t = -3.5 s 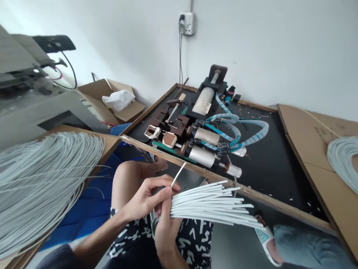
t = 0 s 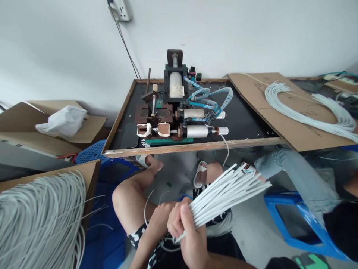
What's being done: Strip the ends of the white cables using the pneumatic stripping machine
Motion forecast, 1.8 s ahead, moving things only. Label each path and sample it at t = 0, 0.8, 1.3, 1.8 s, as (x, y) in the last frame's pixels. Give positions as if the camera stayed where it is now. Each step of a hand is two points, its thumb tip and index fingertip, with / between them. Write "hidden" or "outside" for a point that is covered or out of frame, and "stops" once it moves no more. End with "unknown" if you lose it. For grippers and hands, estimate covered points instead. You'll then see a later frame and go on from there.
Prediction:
bundle of white cables: (207, 205) (193, 184) (207, 185) (202, 185)
single white cable: hidden (182, 174) (153, 161) (155, 167)
left hand: (178, 209)/(178, 215) (182, 184)/(185, 189) (153, 154)/(160, 157) (153, 137)/(159, 148)
right hand: (185, 201)/(181, 225) (163, 194)/(168, 214) (185, 182)/(174, 188) (180, 182)/(167, 198)

